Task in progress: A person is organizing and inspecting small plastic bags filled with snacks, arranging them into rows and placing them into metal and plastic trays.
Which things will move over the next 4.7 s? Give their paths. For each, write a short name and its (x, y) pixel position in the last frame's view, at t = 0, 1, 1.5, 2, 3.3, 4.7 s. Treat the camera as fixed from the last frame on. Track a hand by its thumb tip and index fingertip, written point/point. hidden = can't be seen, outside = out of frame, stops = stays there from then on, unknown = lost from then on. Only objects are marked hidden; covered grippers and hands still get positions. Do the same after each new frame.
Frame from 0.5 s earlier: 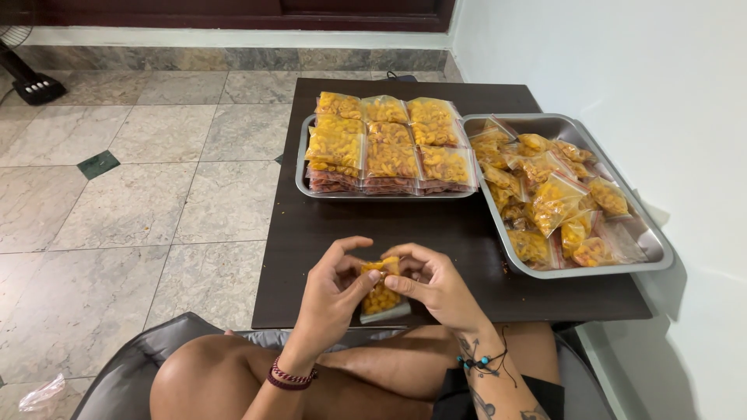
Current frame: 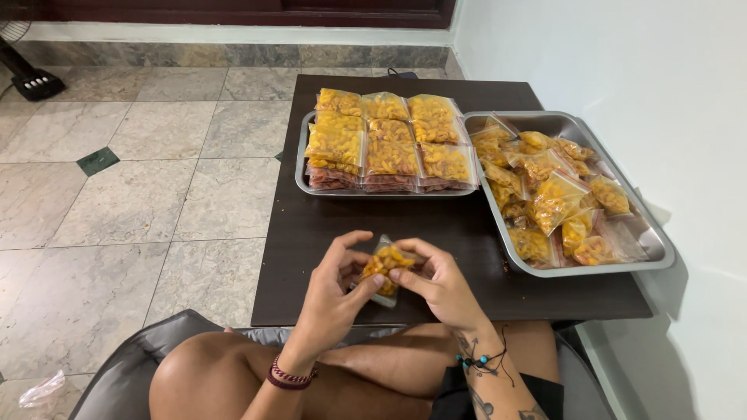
small zip bag of yellow snacks: (384, 271) (381, 279) (379, 284) (353, 261) (307, 222) (300, 224)
small zip bag of yellow snacks: (575, 232) (575, 232) (575, 232) (575, 232) (619, 211) (404, 261)
left hand: (381, 276)/(371, 236) (380, 273)/(363, 233) (377, 273)/(366, 234) (384, 310)/(364, 250) (331, 267)/(311, 217) (383, 264)/(388, 245)
right hand: (390, 273)/(386, 253) (386, 275)/(378, 270) (386, 272)/(384, 274) (399, 256)/(393, 247) (632, 204)/(620, 202) (411, 265)/(409, 250)

